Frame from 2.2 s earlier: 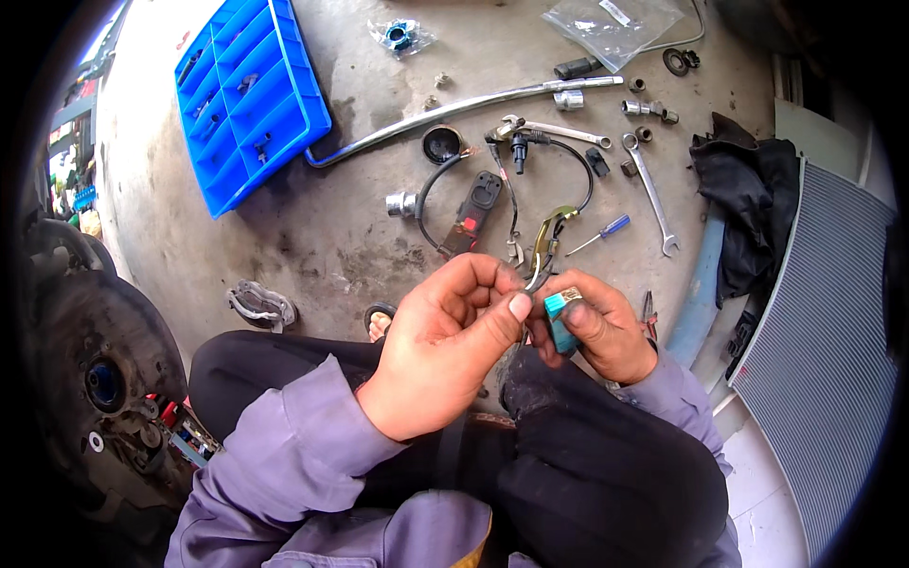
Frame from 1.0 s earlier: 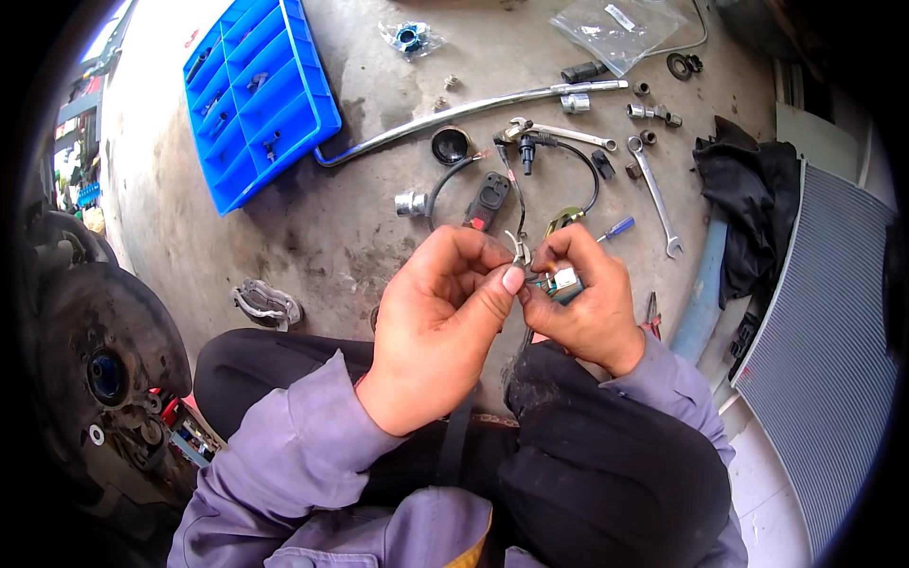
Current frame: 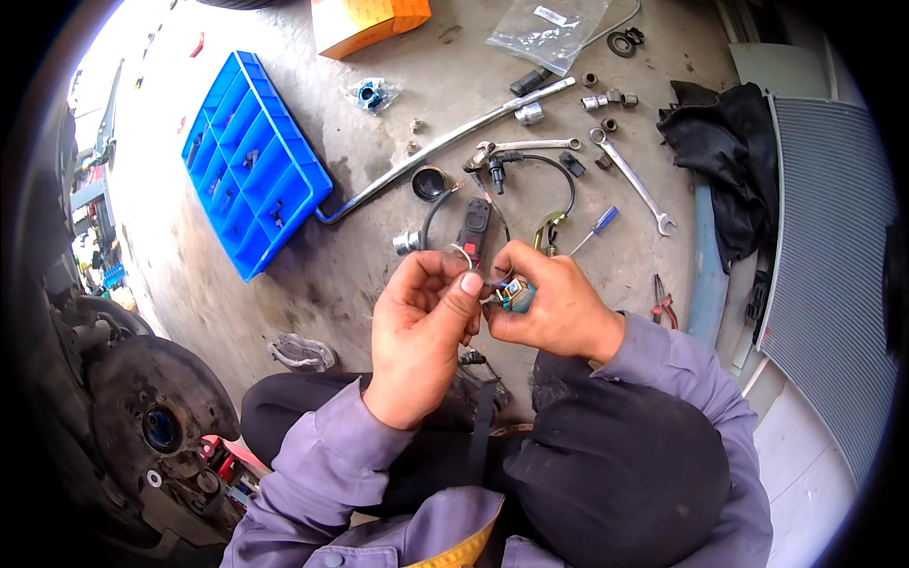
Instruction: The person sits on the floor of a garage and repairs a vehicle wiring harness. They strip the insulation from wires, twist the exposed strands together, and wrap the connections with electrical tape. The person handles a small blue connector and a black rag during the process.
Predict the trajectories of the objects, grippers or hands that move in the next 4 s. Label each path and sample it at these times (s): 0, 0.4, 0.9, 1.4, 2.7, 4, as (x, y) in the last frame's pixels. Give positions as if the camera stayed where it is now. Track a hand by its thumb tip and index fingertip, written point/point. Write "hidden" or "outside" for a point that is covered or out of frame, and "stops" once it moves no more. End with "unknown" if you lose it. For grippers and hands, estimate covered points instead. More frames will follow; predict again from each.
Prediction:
teal cigarette lighter: (514, 294) (517, 294) (533, 301) (612, 258) (577, 271) (545, 287)
harness lead with stripped wires and metal clips: (467, 263) (466, 262) (486, 277) (506, 280) (515, 289) (514, 290)
left hand: (473, 278)/(464, 272) (473, 276)/(465, 272) (487, 284)/(477, 277) (497, 301)/(498, 295) (486, 299)/(489, 293) (488, 296)/(495, 302)
right hand: (490, 317)/(499, 272) (493, 314)/(500, 273) (523, 290)/(516, 269) (593, 274)/(597, 249) (547, 311)/(547, 274) (512, 315)/(518, 268)

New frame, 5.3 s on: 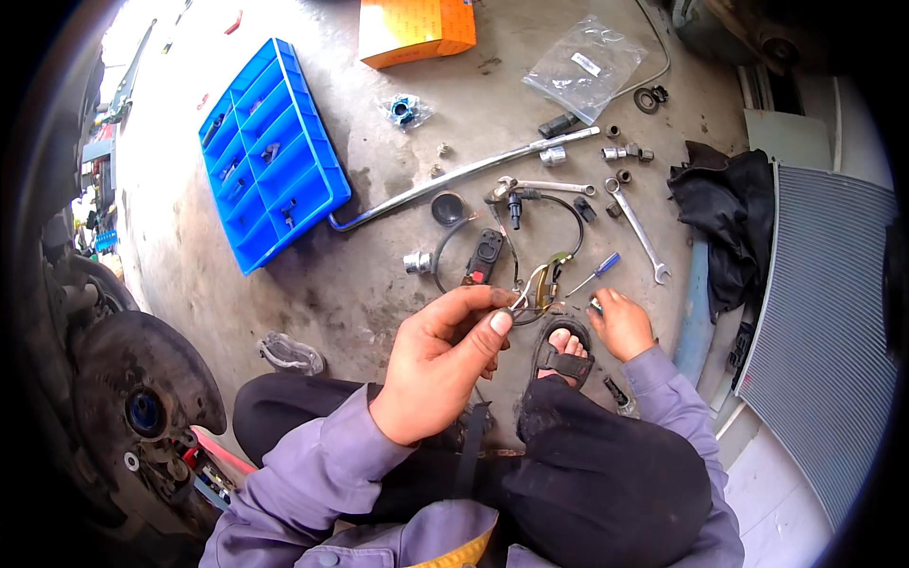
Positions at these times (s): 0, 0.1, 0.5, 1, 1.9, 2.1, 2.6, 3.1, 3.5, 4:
teal cigarette lighter: (596, 305) (597, 304) (565, 320) (570, 297) (573, 326) (574, 334) (574, 334) (574, 334) hidden hidden
black sensor cable with brass bracket: (560, 260) (560, 260) (560, 260) (560, 260) (444, 253) (450, 310) (453, 288) (376, 306) (299, 303) (338, 302)
harness lead with stripped wires and metal clips: (521, 300) (522, 306) (534, 326) (531, 314) (416, 368) (383, 376) (453, 334) (391, 343) (264, 424) (338, 392)
left hand: (506, 320)/(510, 306) (509, 322)/(511, 308) (519, 331)/(525, 336) (518, 332)/(519, 331) (397, 297)/(393, 292) (361, 299)/(359, 294) (448, 347)/(448, 322) (401, 351)/(415, 332) (331, 444)/(332, 380) (443, 451)/(453, 303)
right hand: (591, 309)/(600, 297) (585, 308)/(596, 296) (536, 335)/(552, 300) (553, 318)/(572, 293) (481, 219)/(480, 214) (468, 252)/(465, 242) (509, 352)/(496, 328) (486, 455)/(440, 431) (477, 391)/(459, 378) (481, 452)/(425, 465)

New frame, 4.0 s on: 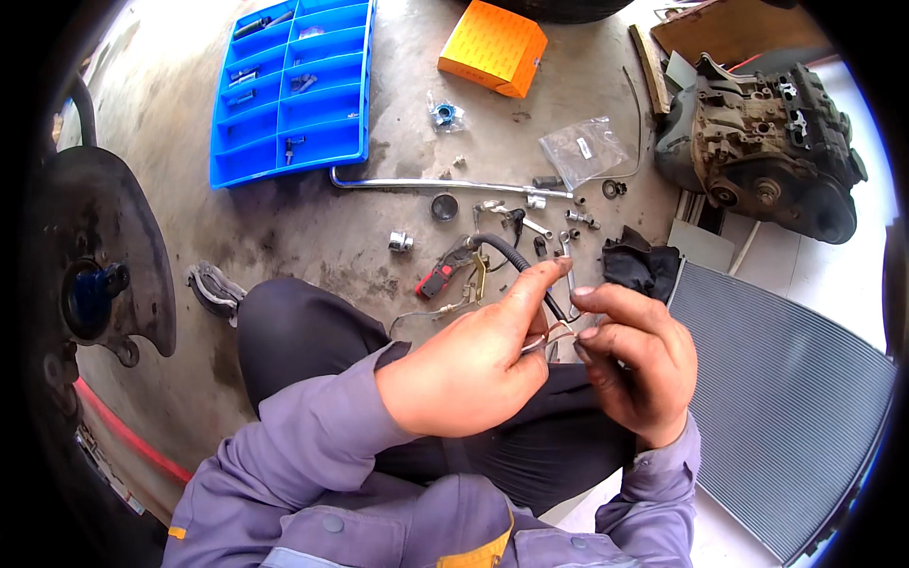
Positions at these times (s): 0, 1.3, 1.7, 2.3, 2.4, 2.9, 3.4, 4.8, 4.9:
black sensor cable with brass bracket: (486, 240) (454, 238) (400, 195) (269, 102) (302, 102) (324, 99) (327, 128) (334, 116) (332, 122)
harness lead with stripped wires and metal clips: (419, 315) (402, 304) (346, 288) (225, 247) (250, 232) (260, 240) (270, 250) (277, 251) (270, 243)
left hand: (528, 359)/(556, 266) (551, 329)/(561, 335) (509, 303)/(515, 306) (393, 259)/(420, 272) (420, 227)/(440, 246) (443, 255)/(463, 259) (447, 286)/(460, 302) (442, 285)/(461, 274) (445, 276)/(466, 276)
right hand: (577, 345)/(591, 329) (571, 343)/(579, 327) (543, 338)/(527, 317) (461, 299)/(452, 238) (481, 270)/(473, 212) (493, 292)/(504, 243) (561, 271)/(599, 146) (538, 285)/(545, 214) (548, 321)/(500, 269)

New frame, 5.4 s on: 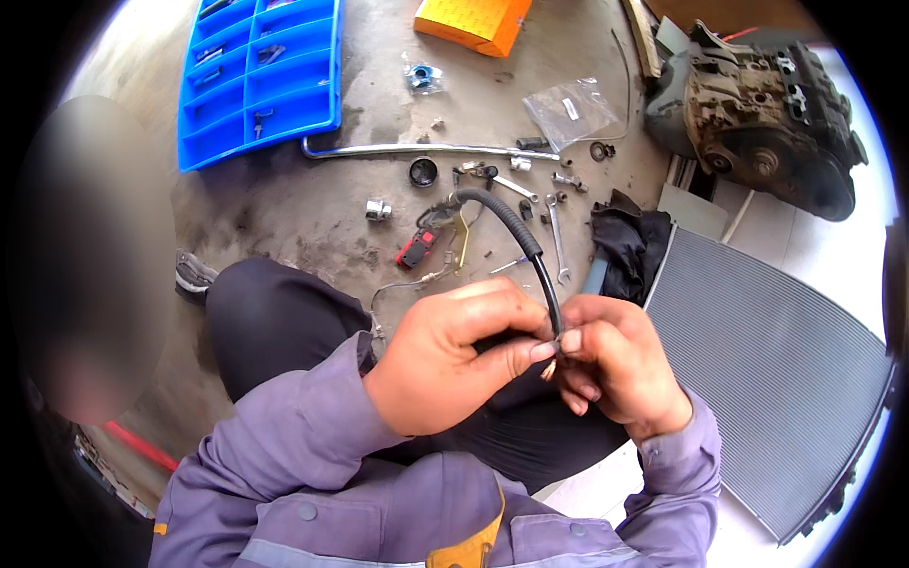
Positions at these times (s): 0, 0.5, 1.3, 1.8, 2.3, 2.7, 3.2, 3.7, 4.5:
black sensor cable with brass bracket: (466, 196) (463, 209) (471, 217) (482, 215) (479, 206) (481, 214) (488, 215) (489, 206) (500, 212)
harness lead with stripped wires and metal clips: (391, 288) (399, 284) (400, 288) (410, 285) (414, 283) (410, 284) (418, 286) (423, 283) (426, 283)
left hand: (538, 350)/(543, 328) (546, 341)/(549, 336) (551, 356)/(552, 345) (550, 352)/(552, 341) (548, 354)/(547, 343) (552, 357)/(553, 346) (554, 349)/(556, 343) (548, 342)/(549, 335) (557, 353)/(561, 336)
right hand: (564, 331)/(556, 348) (580, 355)/(585, 330) (579, 361)/(586, 336) (587, 363)/(594, 339) (589, 355)/(592, 339) (575, 362)/(584, 337) (599, 368)/(593, 334) (601, 355)/(606, 324) (592, 354)/(597, 332)

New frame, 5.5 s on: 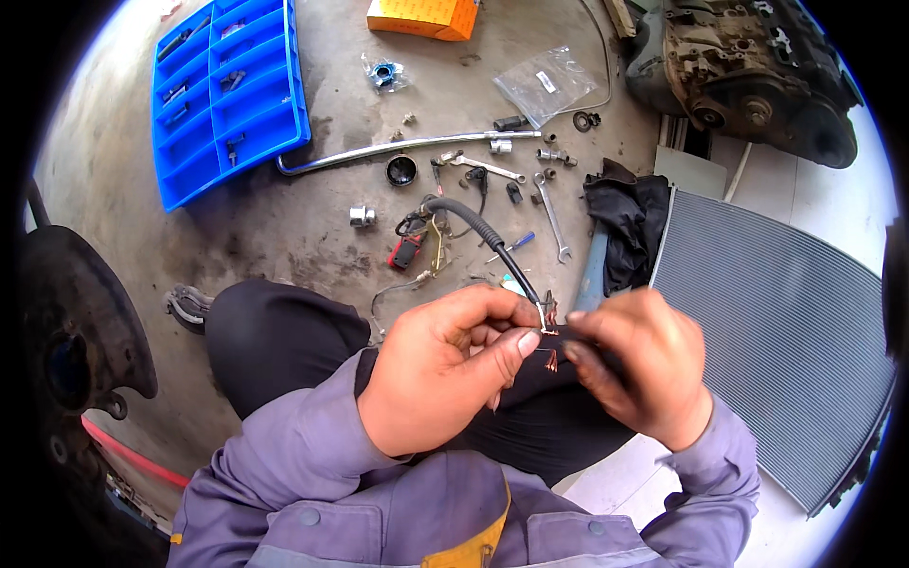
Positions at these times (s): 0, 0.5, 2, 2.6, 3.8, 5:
black sensor cable with brass bracket: (443, 203) (514, 217) hidden hidden hidden hidden
harness lead with stripped wires and metal clips: (388, 290) (440, 297) hidden hidden hidden hidden
left hand: (531, 346)/(535, 328) (568, 371)/(571, 347) unknown
right hand: (581, 349)/(574, 333) (608, 365)/(594, 385) unknown

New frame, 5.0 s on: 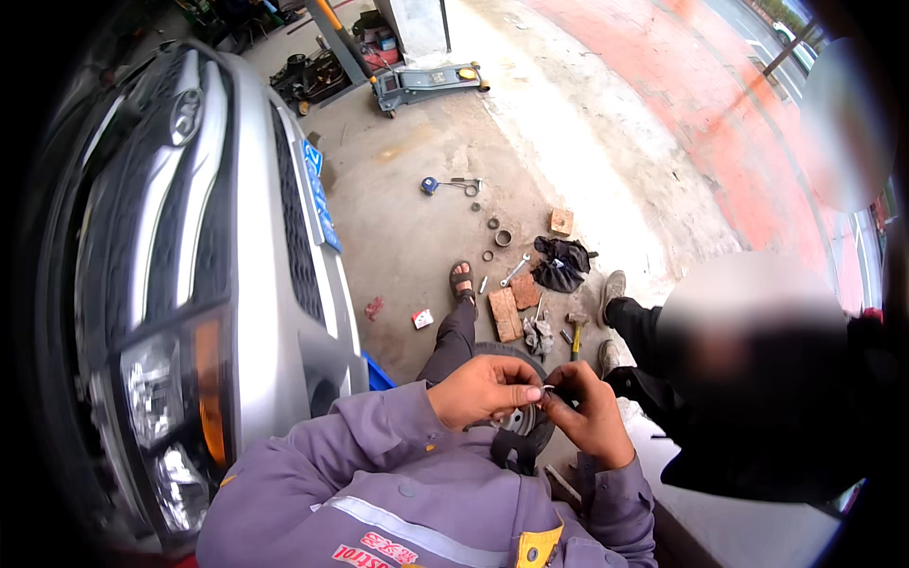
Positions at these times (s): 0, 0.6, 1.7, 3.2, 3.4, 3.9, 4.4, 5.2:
black sensor cable with brass bracket: (548, 392) outside outside outside outside outside (173, 45) (111, 128)
harness lead with stripped wires and metal clips: (541, 393) outside outside outside hidden hidden hidden hidden
left hand: (538, 392)/(539, 394) outside outside outside outside outside (176, 39)/(174, 40) (114, 122)/(113, 123)
right hand: (546, 399)/(556, 383) outside outside outside outside outside (175, 40)/(176, 40) (114, 122)/(115, 123)

